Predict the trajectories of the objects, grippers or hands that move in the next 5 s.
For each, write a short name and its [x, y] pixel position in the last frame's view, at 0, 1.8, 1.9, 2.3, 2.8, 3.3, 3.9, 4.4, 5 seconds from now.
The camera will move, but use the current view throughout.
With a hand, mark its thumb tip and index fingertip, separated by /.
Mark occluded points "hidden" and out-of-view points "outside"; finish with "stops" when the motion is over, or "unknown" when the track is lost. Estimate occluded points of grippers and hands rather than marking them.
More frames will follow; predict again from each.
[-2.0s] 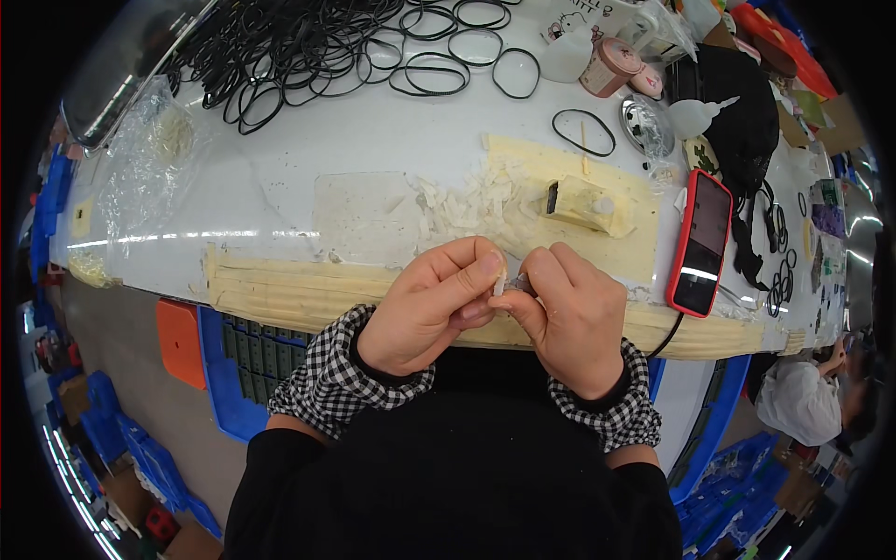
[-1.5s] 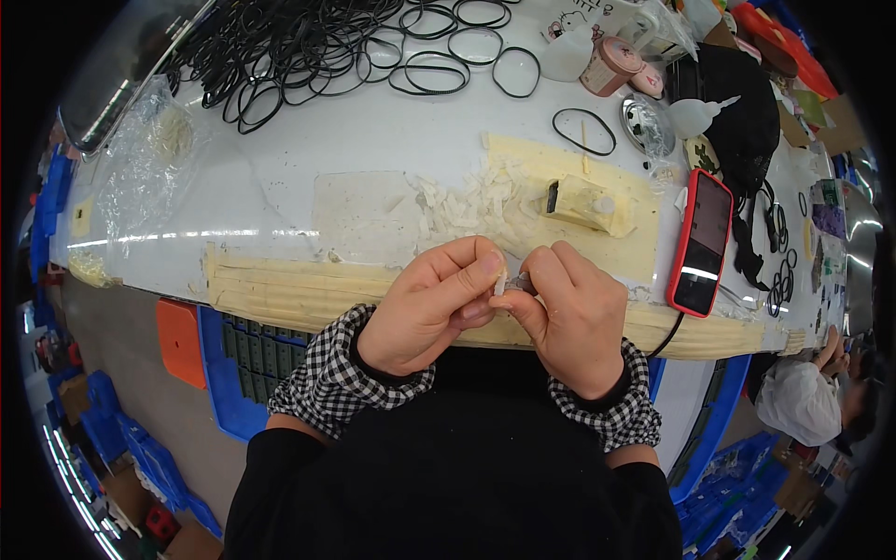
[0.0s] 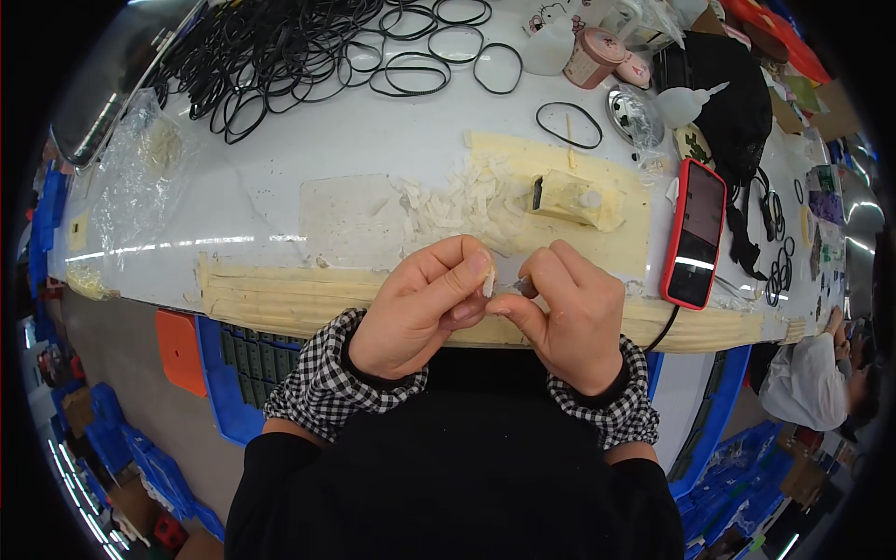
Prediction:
small metal trimming blade: [524, 287] hidden hidden [741, 302] [744, 292] [741, 281] [742, 273] [739, 276] [743, 280]
right hand: [496, 297]/[540, 279] [723, 265]/[713, 276] [724, 267]/[714, 277] [745, 275]/[727, 282] [747, 267]/[728, 276] [741, 256]/[722, 268] [739, 249]/[722, 260] [740, 249]/[725, 259] [735, 247]/[716, 260]

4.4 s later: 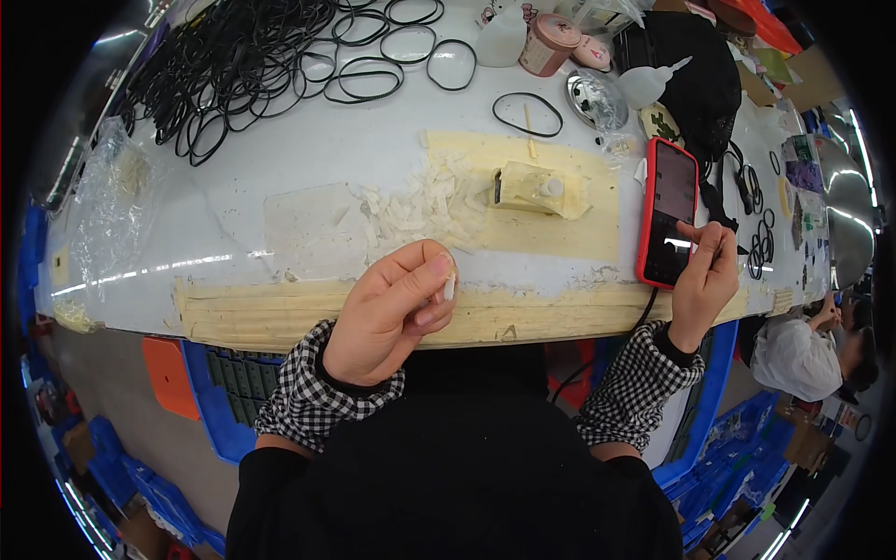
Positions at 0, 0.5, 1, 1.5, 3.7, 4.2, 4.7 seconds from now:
right hand: [715, 224]/[700, 236] [709, 223]/[691, 238] [710, 223]/[694, 236] [730, 234]/[715, 245] [702, 228]/[687, 243] [704, 230]/[690, 246] [704, 237]/[690, 254]

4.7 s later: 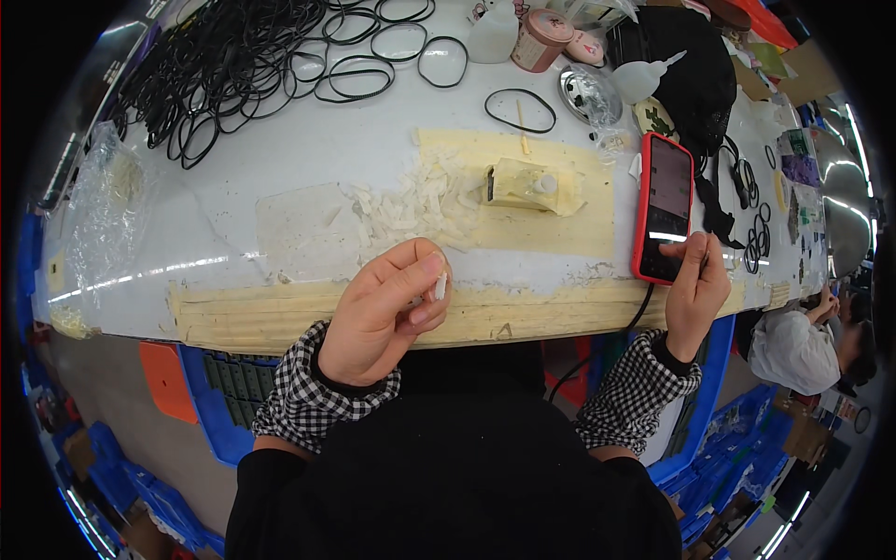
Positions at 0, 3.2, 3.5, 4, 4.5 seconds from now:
left hand: [433, 256]/[422, 290] [432, 251]/[430, 289] [428, 251]/[426, 288] [422, 253]/[430, 275] [419, 244]/[426, 274]
right hand: [700, 233]/[687, 250] [667, 222]/[704, 216] [639, 217]/[699, 191] [655, 212]/[704, 183] [656, 209]/[710, 188]

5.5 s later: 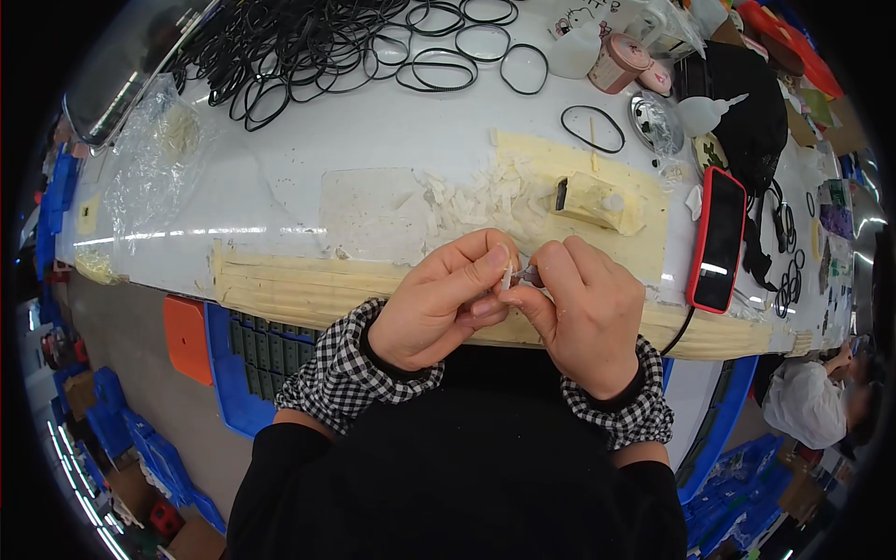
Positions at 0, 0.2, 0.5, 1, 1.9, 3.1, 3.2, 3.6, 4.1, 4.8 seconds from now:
small metal trimming blade: [526, 276] [526, 277] [525, 278] [524, 281] [546, 289] [512, 277] stops
left hand: [499, 248]/[503, 277] [497, 248]/[502, 277] [499, 249]/[501, 279] [491, 244]/[495, 272] [471, 244]/[497, 250] [482, 243]/[492, 269] stops
right hand: [498, 291]/[542, 273] [498, 292]/[542, 274] [497, 292]/[541, 276] [498, 294]/[543, 276] [519, 267]/[532, 259] [483, 294]/[528, 277] stops

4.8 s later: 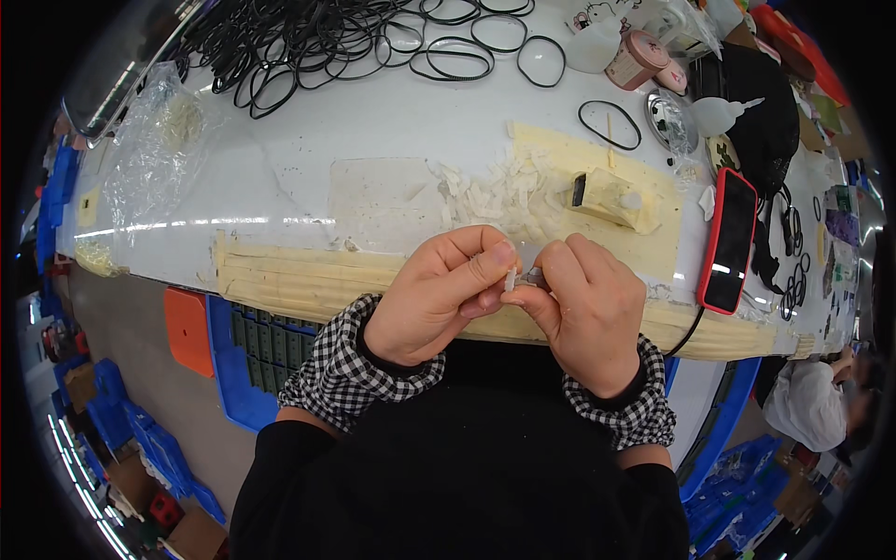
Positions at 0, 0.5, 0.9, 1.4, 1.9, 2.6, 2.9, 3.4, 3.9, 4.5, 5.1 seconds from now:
small metal trimming blade: [532, 276] [533, 285] [534, 270] [563, 304] [590, 302] [535, 273] stops
small white rubber piece: [511, 279] [485, 243] [462, 233] hidden hidden hidden hidden hidden hidden hidden hidden
left hand: [501, 243]/[507, 269] [469, 213]/[476, 241] [453, 206]/[481, 215] [510, 244]/[518, 250] [508, 241]/[520, 246] [498, 237]/[511, 260] stops
right hand: [502, 294]/[550, 279] [510, 292]/[535, 277] [533, 277]/[537, 263] [538, 263]/[549, 256] [530, 271]/[542, 261] [496, 293]/[543, 272] stops

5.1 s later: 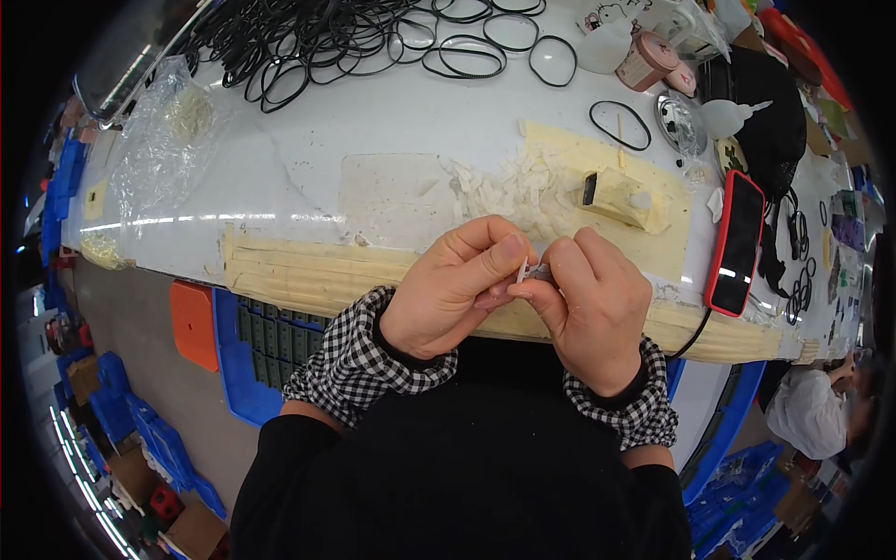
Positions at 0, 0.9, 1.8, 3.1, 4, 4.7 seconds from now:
small metal trimming blade: [539, 272] [599, 278] [541, 268] [541, 272] [549, 245] [554, 334]
small white rubber piece: [522, 270] [542, 272] [521, 271] [523, 271] [472, 219] hidden
left hand: [511, 234]/[525, 256] [519, 260]/[537, 261] [512, 242]/[514, 279] [513, 245]/[529, 270] [456, 202]/[489, 201] [505, 237]/[521, 259]
right hand: [503, 289]/[559, 269] [543, 276]/[565, 269] [507, 285]/[552, 269] [509, 289]/[553, 269] [549, 256]/[556, 239] [516, 289]/[536, 274]

